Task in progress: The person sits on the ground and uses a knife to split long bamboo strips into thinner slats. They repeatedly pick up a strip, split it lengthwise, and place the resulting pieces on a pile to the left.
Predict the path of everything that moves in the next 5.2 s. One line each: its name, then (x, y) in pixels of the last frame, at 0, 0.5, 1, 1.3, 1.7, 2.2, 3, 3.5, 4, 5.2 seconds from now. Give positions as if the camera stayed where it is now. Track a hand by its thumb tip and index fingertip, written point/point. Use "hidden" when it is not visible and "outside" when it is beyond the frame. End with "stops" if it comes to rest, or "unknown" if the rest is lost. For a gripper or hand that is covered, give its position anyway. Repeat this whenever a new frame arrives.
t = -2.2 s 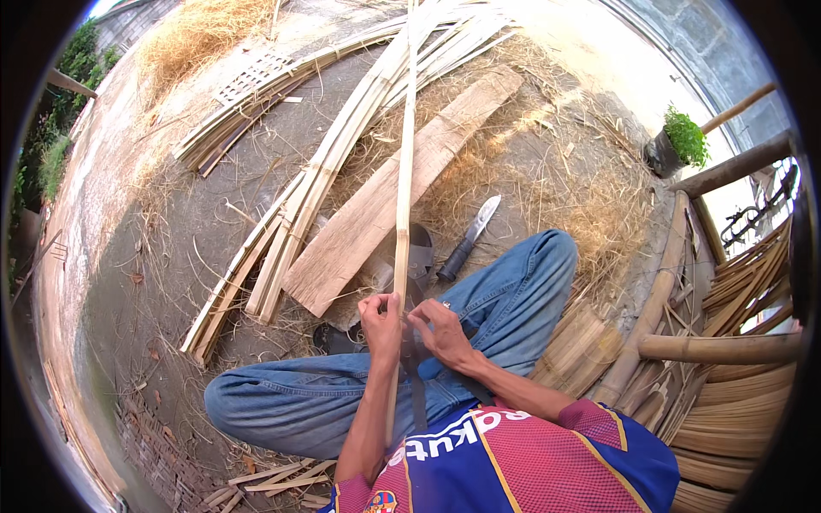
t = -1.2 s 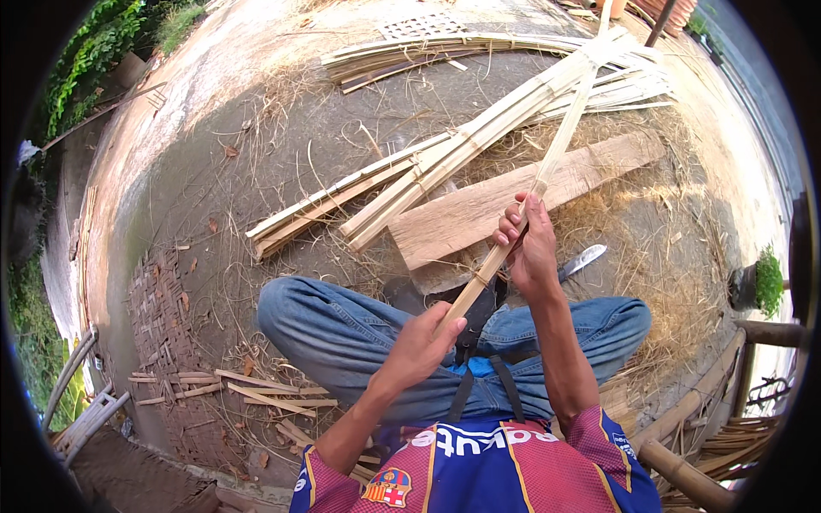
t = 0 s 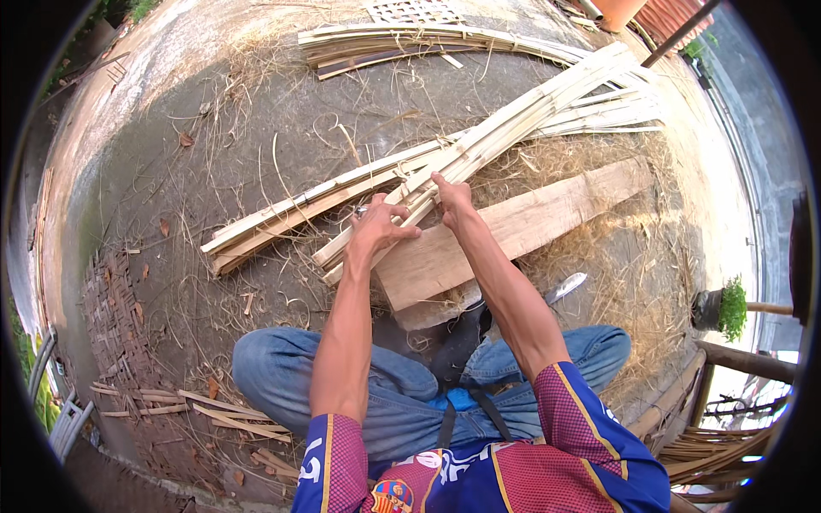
thick bundle of bamboo slats: (477, 144) (497, 137) (517, 184) (517, 184) (524, 192) (553, 221) (521, 259) (502, 252) (522, 232) (526, 259)
single long bamboo strip: hidden hidden (465, 161) (472, 151) (444, 152) hidden hidden hidden hidden hidden
left hand: (419, 237)/(402, 214) (442, 231)/(415, 208) (402, 211)/(387, 210) (368, 228)/(357, 226) (461, 265)/(464, 276) (480, 373)/(467, 350) (360, 480)/(359, 438) (336, 438)/(319, 389) (457, 358)/(443, 351) (465, 359)/(456, 357)
right hand: (432, 171)/(434, 177) (453, 162)/(450, 170) (495, 201)/(492, 204) (502, 200)/(492, 199) (508, 206)/(503, 207) (580, 207)/(541, 211) (523, 250)/(510, 249) (490, 273)/(492, 273) (487, 264)/(475, 270) (647, 427)/(645, 422)

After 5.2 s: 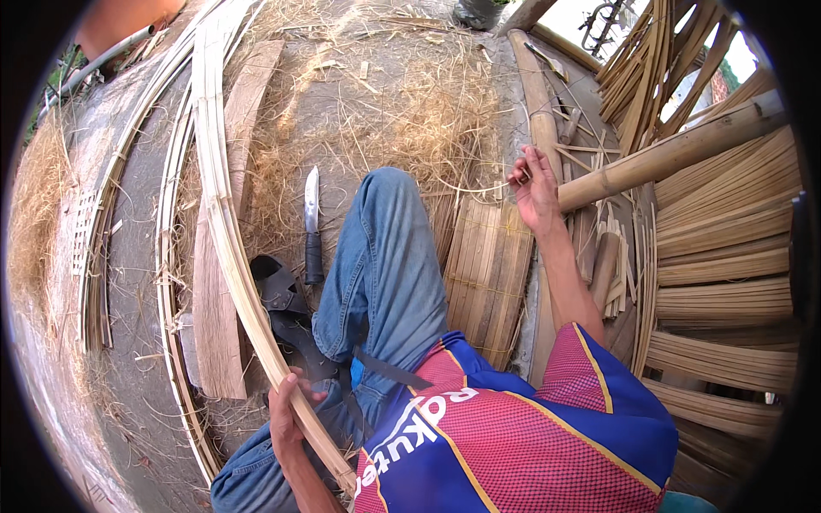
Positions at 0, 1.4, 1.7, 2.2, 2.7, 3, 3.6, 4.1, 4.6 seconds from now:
thick bundle of bamboo slats: (235, 269) (227, 323) (232, 340) (241, 342) (248, 342) (252, 343) (247, 336) (265, 354) (228, 303)
thin bamboo tying strip: (485, 189) (289, 312) (328, 375) (310, 390) (270, 385) (295, 372) (263, 382) (265, 400) (259, 397)
left hand: (289, 376)/(298, 372) (274, 389)/(281, 384) (282, 400)/(284, 392) (289, 398)/(280, 381) (296, 395)/(281, 375) (299, 391)/(273, 370) (303, 384)/(280, 370) (291, 381)/(273, 372) (281, 382)/(276, 374)
right hand: (526, 154)/(519, 153) (303, 332)/(302, 326) (315, 383)/(316, 381) (355, 378)/(353, 381) (340, 332)/(347, 332) (335, 334)/(335, 324) (270, 371)/(262, 364) (251, 399)/(241, 395) (234, 391)/(234, 381)

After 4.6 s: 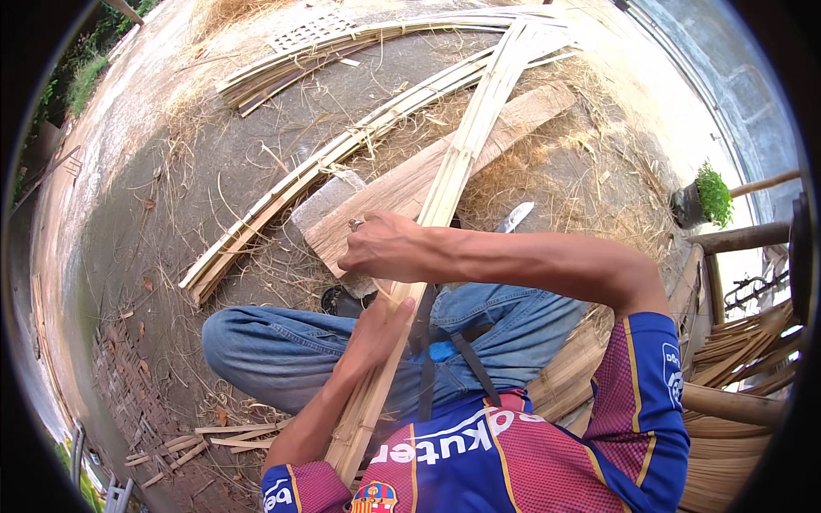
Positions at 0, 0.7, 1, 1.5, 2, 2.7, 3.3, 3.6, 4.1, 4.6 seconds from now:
thick bundle of bamboo slats: (437, 212) (429, 233) (424, 243) (420, 250) (419, 263) (417, 266) (424, 258) (424, 261) stops
thin bamboo tying strip: (385, 291) (395, 278) (399, 287) (406, 303) (394, 300) (408, 295) (405, 289) (412, 278) stops
left hand: (410, 301)/(393, 291) (412, 303)/(386, 280) (415, 308)/(390, 284) (421, 317)/(395, 289) (420, 326)/(408, 315) (412, 334)/(391, 290) (408, 332)/(400, 298) (408, 332)/(401, 303) (408, 331)/(404, 305) (408, 332)/(407, 308)
right hand: (370, 265)/(382, 260) (395, 262)/(406, 256) (412, 322)/(428, 314) (438, 302)/(450, 295) (379, 274)/(386, 268) (427, 309)/(426, 305) (412, 292)/(412, 292) (414, 283)/(413, 286) (417, 286)/(416, 290) (417, 288)/(417, 292)

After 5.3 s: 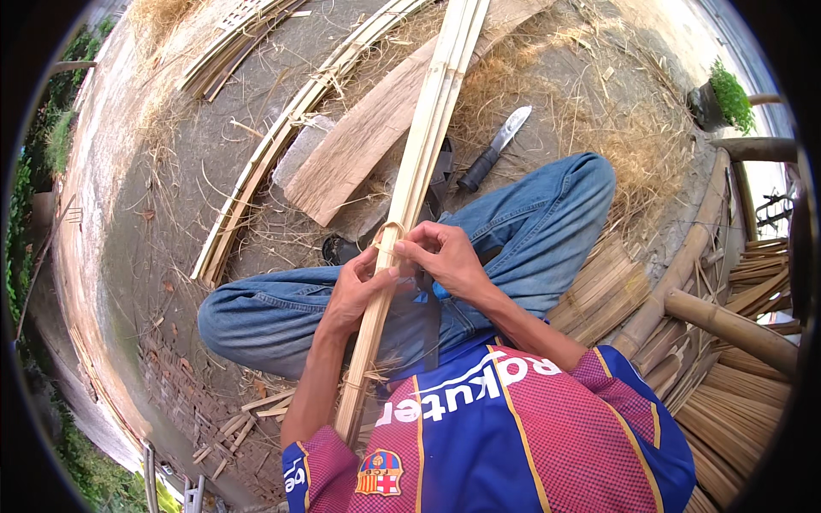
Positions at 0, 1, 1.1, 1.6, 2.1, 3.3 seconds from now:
thick bundle of bamboo slats: (408, 203) (426, 156) (426, 156) (411, 128) (376, 105) outside
thin bamboo tying strip: (391, 228) (392, 245) (391, 250) (334, 345) (303, 390) (111, 232)
left hand: (397, 271)/(397, 246) (408, 270)/(403, 257) (413, 276)/(404, 262) (356, 378)/(349, 344) (329, 402)/(293, 373) (167, 334)/(148, 315)
right hand: (401, 241)/(405, 247) (403, 248)/(412, 250) (403, 251)/(410, 254) (444, 97)/(391, 111) (364, 82)/(346, 104) outside

